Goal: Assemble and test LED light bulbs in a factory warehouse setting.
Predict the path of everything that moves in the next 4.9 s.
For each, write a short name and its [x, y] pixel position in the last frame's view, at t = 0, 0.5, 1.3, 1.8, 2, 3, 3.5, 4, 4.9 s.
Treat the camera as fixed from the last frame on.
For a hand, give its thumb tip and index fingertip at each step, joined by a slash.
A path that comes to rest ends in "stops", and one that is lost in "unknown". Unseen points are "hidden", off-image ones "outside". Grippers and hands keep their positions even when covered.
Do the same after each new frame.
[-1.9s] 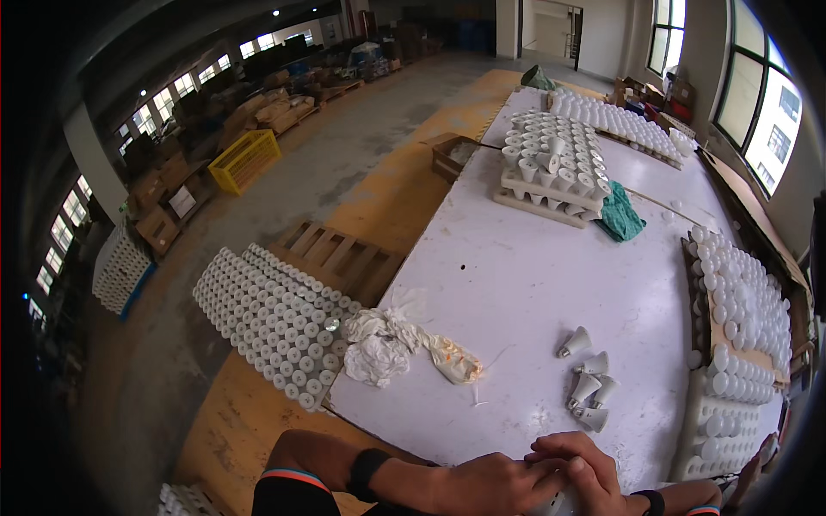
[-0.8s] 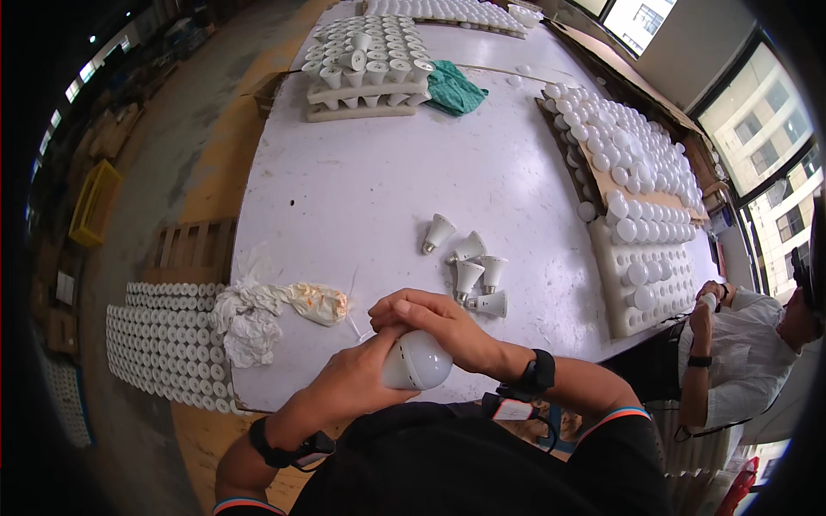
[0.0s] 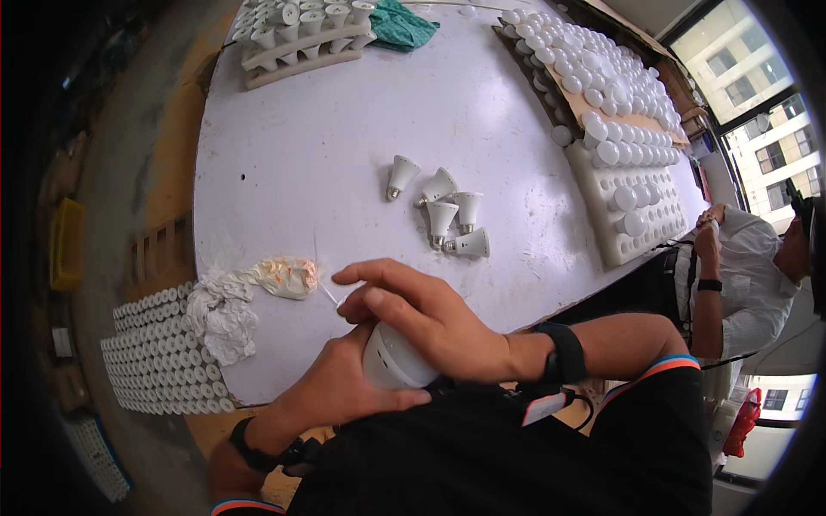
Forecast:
assembled white LED bulb: [398, 357] [473, 275] [640, 182] hidden hidden hidden hidden hidden hidden
white LED bulb base: [400, 177] [400, 177] [400, 177] [386, 165] [385, 177] [353, 305] [318, 380] [361, 376] [370, 368]
frosted bulb dome: hidden hidden hidden [569, 83] [568, 89] [471, 262] [410, 334] [424, 348] [421, 360]
left hand: [423, 397]/[398, 328] [438, 274]/[458, 289] [379, 203]/[363, 197] [398, 187]/[379, 175] [406, 198]/[390, 187] [384, 334]/[394, 285] [348, 443]/[369, 343] [386, 427]/[395, 338] [418, 404]/[400, 339]
right hand: [374, 295]/[347, 282] [485, 279]/[465, 235] [639, 173]/[649, 175] [567, 85]/[572, 77] [567, 94]/[571, 83] [469, 295]/[453, 216] [430, 389]/[383, 274] [443, 400]/[393, 298] [438, 395]/[394, 315]

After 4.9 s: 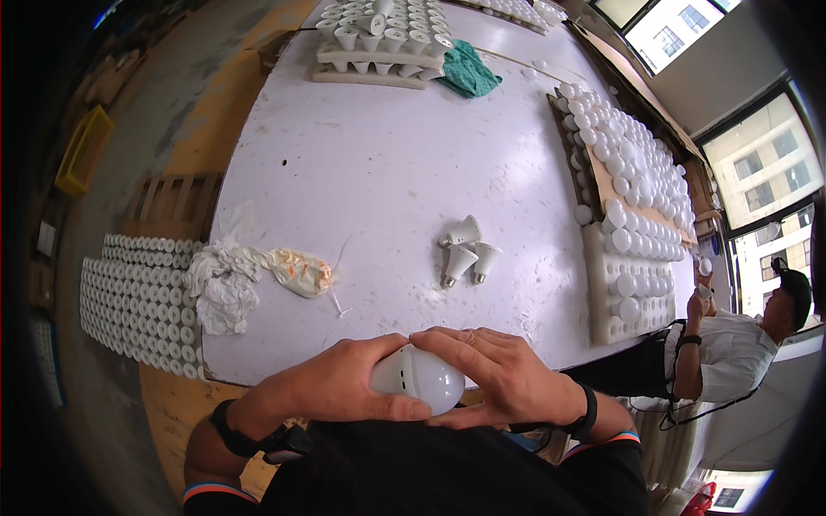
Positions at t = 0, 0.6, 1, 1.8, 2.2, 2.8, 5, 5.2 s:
white LED bulb base: [391, 375] [391, 376] [409, 426] [335, 357] [360, 348] [431, 353] hidden hidden
frosted bulb dome: [438, 379] [431, 372] [446, 425] [344, 318] [378, 311] [453, 319] hidden hidden
white LED bulb base: [457, 264] [457, 264] [457, 264] [457, 264] hidden hidden [422, 311] [413, 314]
frosted bulb dome: hidden hidden hidden hidden hidden hidden [567, 185] [544, 215]
left hand: [430, 415]/[414, 358] [428, 410]/[407, 344] [443, 461]/[409, 378] [300, 301]/[384, 339] [343, 300]/[385, 329] [415, 314]/[435, 334] [446, 327]/[439, 301] [439, 339]/[437, 304]
right hand: [440, 414]/[428, 333] [434, 410]/[412, 346] [408, 366]/[373, 373] [368, 279]/[331, 284] [387, 303]/[376, 277] [459, 345]/[453, 292] [571, 183]/[569, 162] [555, 207]/[534, 199]

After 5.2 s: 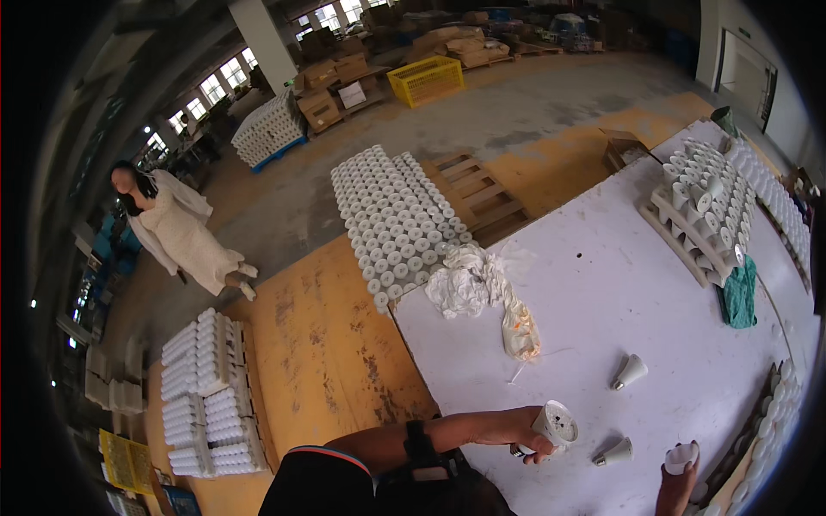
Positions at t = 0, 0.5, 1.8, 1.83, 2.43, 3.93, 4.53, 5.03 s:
white LED bulb base: [552, 427] [532, 401] [531, 425] [530, 426] [521, 425] [453, 383] [485, 369] [497, 384]
frosted bulb dome: [680, 459] [581, 472] [535, 463] [534, 463] [522, 462] [489, 394] [520, 379] [515, 402]
left hand: [549, 452]/[569, 438] [485, 436]/[524, 427] [488, 467]/[521, 450] [489, 468]/[521, 450] [503, 470]/[523, 445] [462, 427]/[491, 392] [491, 400]/[502, 369] [503, 389]/[503, 401]
right hand: [692, 459]/[688, 442] [543, 494]/[604, 442] [490, 481]/[562, 431] [489, 480]/[562, 430] [488, 477]/[549, 431] [496, 349]/[487, 350] [540, 343]/[529, 345] [549, 373]/[529, 366]

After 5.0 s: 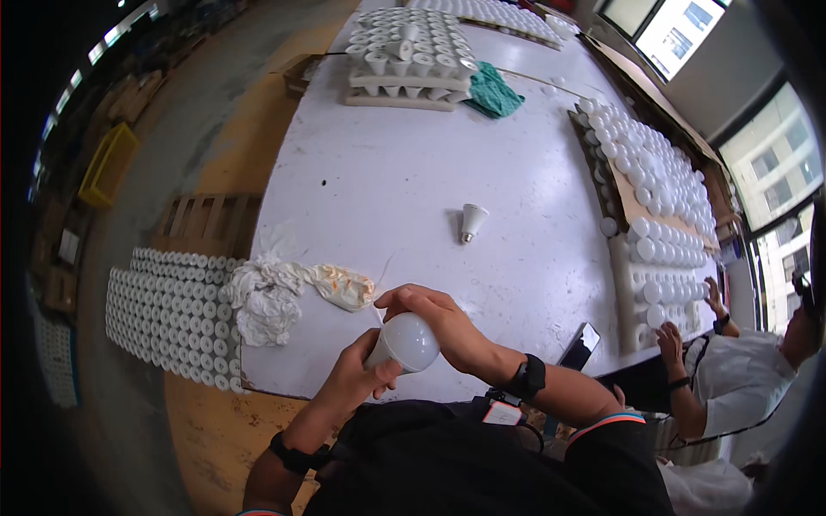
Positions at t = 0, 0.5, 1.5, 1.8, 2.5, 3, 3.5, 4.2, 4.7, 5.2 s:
white LED bulb base: [383, 355] [435, 355] [570, 283] [623, 270] hidden hidden hidden hidden hidden hidden
frosted bulb dome: [410, 342] [449, 333] [573, 296] [607, 294] [649, 282] hidden hidden hidden [647, 287] [647, 287]
white LED bulb base: [472, 222] [472, 222] [472, 222] [472, 222] [472, 224] hidden hidden hidden [527, 288] [416, 361]
frosted bulb dome: hidden hidden [655, 205] [655, 205] [655, 205] [639, 197] [649, 210] [637, 210] [570, 237] [464, 319]
left hand: [391, 348]/[401, 350] [420, 314]/[449, 345] [437, 294]/[445, 298] [437, 238]/[421, 235] [481, 238]/[476, 225] [470, 277]/[463, 275] [468, 280]/[459, 277] [467, 280]/[460, 277] [539, 318]/[535, 266] [468, 385]/[440, 340]
right hand: [404, 293]/[383, 307] [472, 283]/[443, 291] [603, 283]/[583, 280] [640, 288]/[620, 280] [654, 276]/[669, 268] [637, 200]/[645, 194] [644, 208]/[656, 204] [637, 211]/[645, 202] [564, 251]/[567, 209] [486, 268]/[459, 289]

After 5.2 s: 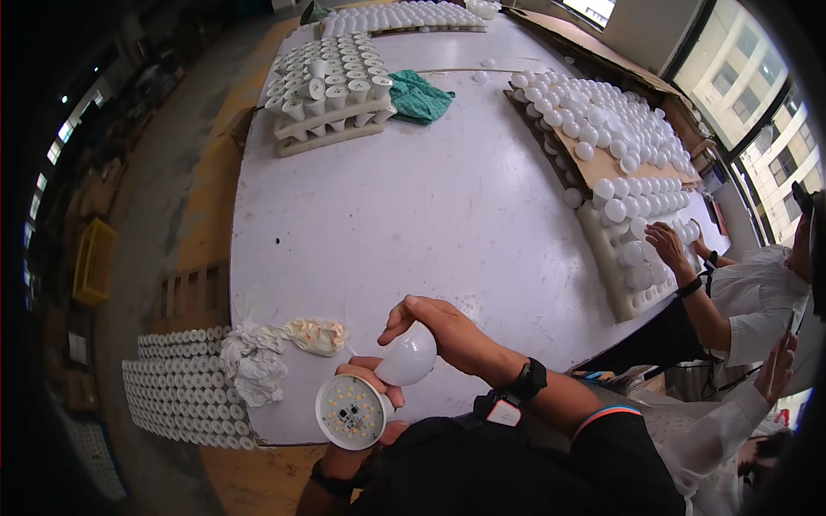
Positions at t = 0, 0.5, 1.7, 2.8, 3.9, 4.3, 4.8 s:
white LED bulb base: [351, 412] [345, 427] [362, 420] [410, 398] [499, 410] [495, 418] [476, 412]
frosted bulb dome: [408, 355] [400, 366] [426, 401] [447, 403] [508, 417] [496, 432] [481, 428]
left hand: [411, 423]/[376, 386] [402, 447]/[380, 400] [398, 464]/[397, 393] [437, 430]/[429, 377] [490, 440]/[503, 384] [483, 466]/[493, 388] [473, 459]/[474, 379]
right hand: [414, 302]/[395, 327] [392, 384]/[384, 343] [428, 450]/[398, 367] [448, 431]/[436, 363] [544, 376]/[528, 344] [502, 379]/[470, 378] [487, 365]/[455, 366]

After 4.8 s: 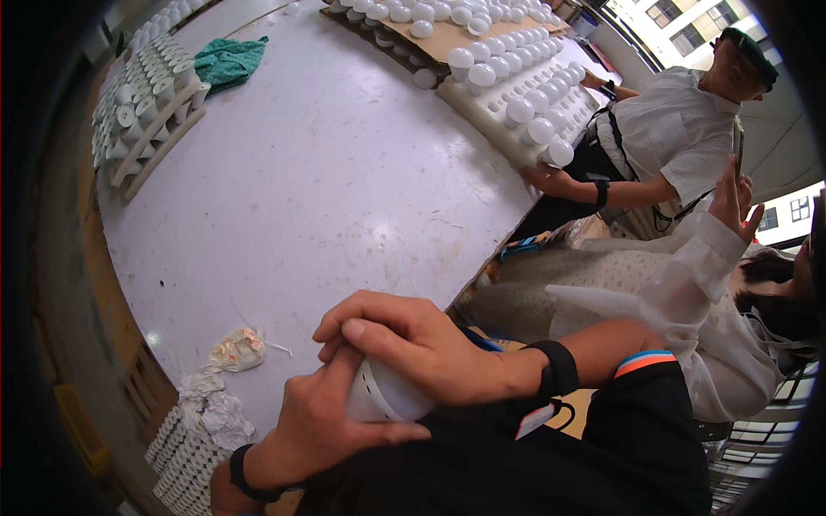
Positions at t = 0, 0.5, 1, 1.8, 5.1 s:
white LED bulb base: [369, 395] [345, 338] [492, 141] hidden hidden
frosted bulb dome: [405, 391] [343, 294] [518, 147] hidden hidden
left hand: [420, 426]/[372, 333] [309, 292]/[383, 325] [298, 328]/[309, 320] [311, 382]/[318, 375] [156, 242]/[145, 236]
right hand: [360, 324]/[332, 337] [373, 289]/[336, 255] [529, 143]/[516, 145] [575, 125]/[572, 125] [419, 274]/[408, 256]

